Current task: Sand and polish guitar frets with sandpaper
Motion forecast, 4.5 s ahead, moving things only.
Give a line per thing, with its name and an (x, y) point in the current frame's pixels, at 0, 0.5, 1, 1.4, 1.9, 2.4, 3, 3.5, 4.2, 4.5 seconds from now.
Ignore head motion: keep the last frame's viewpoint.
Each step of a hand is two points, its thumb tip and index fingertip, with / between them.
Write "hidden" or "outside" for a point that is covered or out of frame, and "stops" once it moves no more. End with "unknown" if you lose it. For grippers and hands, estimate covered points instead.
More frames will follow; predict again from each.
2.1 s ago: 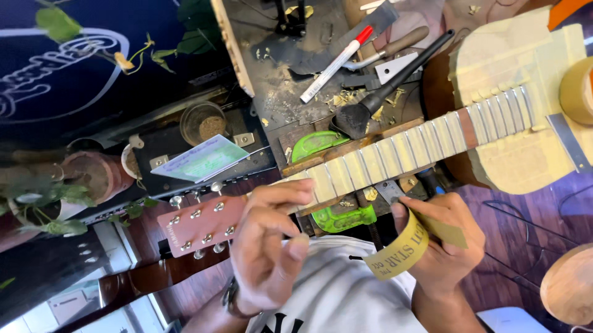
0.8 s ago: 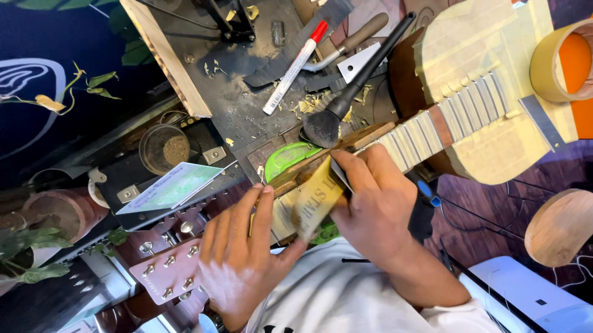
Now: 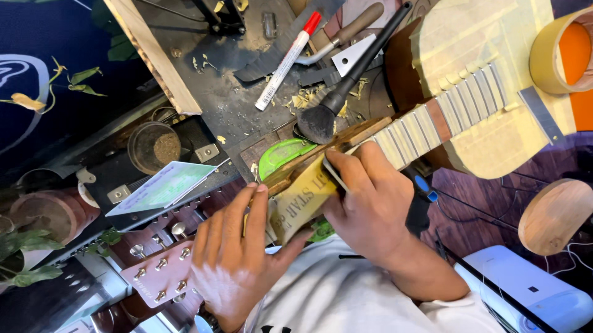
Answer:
yellow-backed sandpaper strip: (306, 194) (326, 222) (348, 243) (347, 228) (340, 219) (377, 258) (322, 199) (305, 194) (339, 230) (351, 249)
left hand: (312, 232)/(262, 189) (311, 239)/(262, 190) (313, 232)/(264, 189) (314, 235)/(259, 190) (315, 231)/(260, 186) (317, 230)/(259, 187) (300, 247)/(258, 187) (309, 237)/(255, 189) (306, 239)/(257, 188) (311, 237)/(257, 189)
right hand: (339, 186)/(330, 152) (346, 188)/(339, 173) (359, 211)/(356, 193) (340, 217)/(356, 191) (334, 208)/(350, 183) (357, 218)/(368, 206) (353, 193)/(335, 158) (342, 191)/(331, 152) (339, 199)/(342, 184) (349, 209)/(355, 199)

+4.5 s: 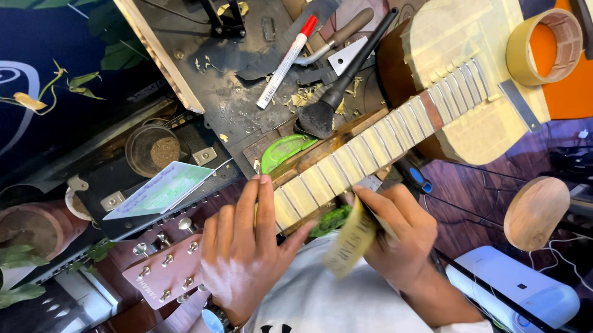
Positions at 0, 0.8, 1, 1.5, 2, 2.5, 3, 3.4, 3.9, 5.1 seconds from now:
yellow-backed sandpaper strip: (355, 236) (311, 179) (369, 245) (400, 280) (412, 287) (408, 295) (422, 296) (410, 295) (418, 298) (426, 304)
left hand: (318, 223)/(264, 178) (316, 227)/(264, 181) (320, 220)/(263, 180) (317, 213)/(264, 182) (315, 212)/(264, 184) (346, 275)/(308, 237) (378, 292)/(380, 279) (374, 275)/(368, 269) (380, 280)/(375, 270) (405, 295)/(393, 283)
right hand: (351, 198)/(356, 187) (337, 161)/(327, 146) (363, 209)/(364, 207) (380, 253)/(382, 247) (388, 259)/(392, 253) (381, 266)/(383, 259) (383, 282)/(378, 259) (373, 282)/(377, 261) (370, 283)/(381, 257) (390, 290)/(394, 277)

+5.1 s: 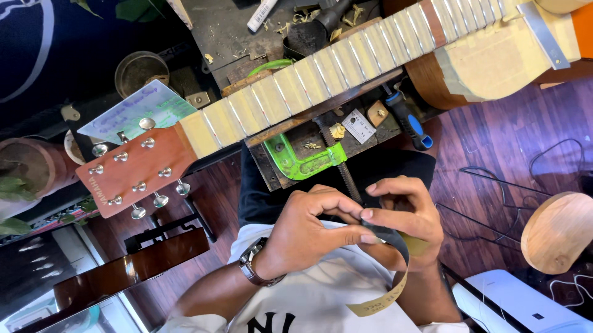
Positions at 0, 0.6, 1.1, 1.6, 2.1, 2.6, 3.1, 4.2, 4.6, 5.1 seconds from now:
yellow-backed sandpaper strip: (398, 248) (394, 238) (392, 235) (372, 235) (336, 230) (328, 233) (346, 205) (329, 240) (335, 243) (355, 209)
left hand: (376, 237)/(365, 223) (374, 223)/(369, 207) (368, 225)/(365, 211) (354, 228)/(349, 216) (310, 213)/(312, 212) (295, 217)/(299, 219) (309, 186)/(317, 187) (286, 245)/(291, 244) (284, 261)/(290, 260) (303, 210)/(314, 211)
right hand: (360, 231)/(365, 216) (356, 223)/(376, 192) (356, 230)/(368, 209) (351, 231)/(358, 209) (324, 219)/(325, 204) (313, 212)/(309, 207) (321, 188)/(327, 194) (316, 205)/(302, 195) (315, 207)/(302, 199) (321, 208)/(333, 216)

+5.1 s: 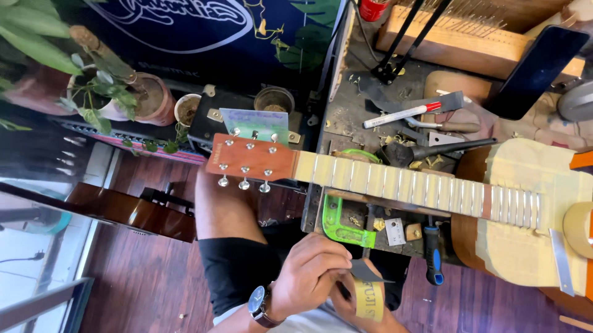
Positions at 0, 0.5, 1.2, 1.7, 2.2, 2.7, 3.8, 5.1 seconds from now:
yellow-backed sandpaper strip: (368, 290) (364, 311) (347, 307) (354, 260) (344, 259) (369, 260) (334, 282) (299, 262)
left hand: (340, 260)/(347, 266) (341, 272)/(350, 277) (321, 270)/(329, 277) (336, 224)/(336, 233) (323, 226)/(329, 225) (331, 243)/(328, 228) (294, 266)/(292, 245) (278, 222)/(271, 234)
right hand: (335, 273)/(340, 286) (334, 274)/(344, 290) (327, 280)/(325, 258) (340, 248)/(343, 235) (327, 248)/(332, 234) (339, 243)/(334, 259) (301, 257)/(304, 252) (290, 243)/(289, 235)

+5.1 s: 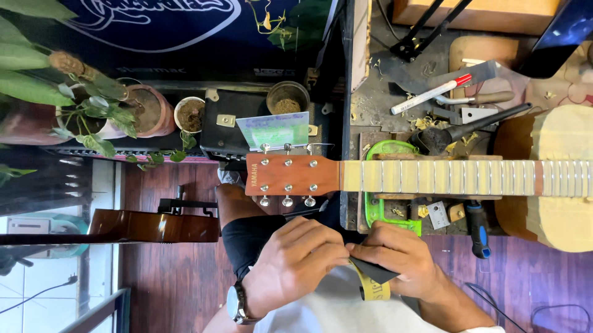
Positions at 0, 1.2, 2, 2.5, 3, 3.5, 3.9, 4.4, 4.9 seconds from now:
yellow-backed sandpaper strip: (372, 280) (440, 245) (418, 192) (425, 218) (423, 226) (422, 221) (424, 225) (419, 218) (420, 219)
left hand: (344, 246)/(339, 258) (394, 195)/(381, 170) (394, 191)/(382, 165) (391, 192)/(380, 165) (386, 190)/(380, 166) stops
right hand: (354, 259)/(350, 250) (434, 214)/(446, 210) (434, 179)/(433, 167) (431, 192)/(440, 191) (431, 199)/(440, 197) (431, 193)/(440, 190) (429, 195)/(439, 193) (426, 192)/(438, 186) (428, 194)/(437, 189)

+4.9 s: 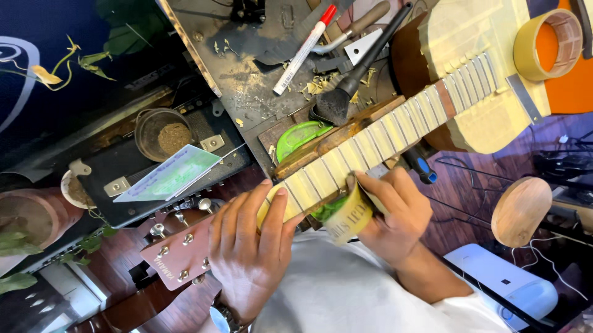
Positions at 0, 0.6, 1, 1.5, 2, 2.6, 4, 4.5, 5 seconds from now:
yellow-backed sandpaper strip: (351, 214) (354, 215) (355, 215) (355, 217) (355, 219) (374, 233) (355, 215) (357, 210) (337, 186)
right hand: (346, 182)/(353, 170) (349, 184)/(358, 175) (350, 187)/(357, 175) (352, 184)/(359, 178) (351, 185)/(359, 176) (365, 204)/(373, 194) (343, 171)/(348, 168) (343, 171)/(350, 165) (337, 156)/(341, 151)

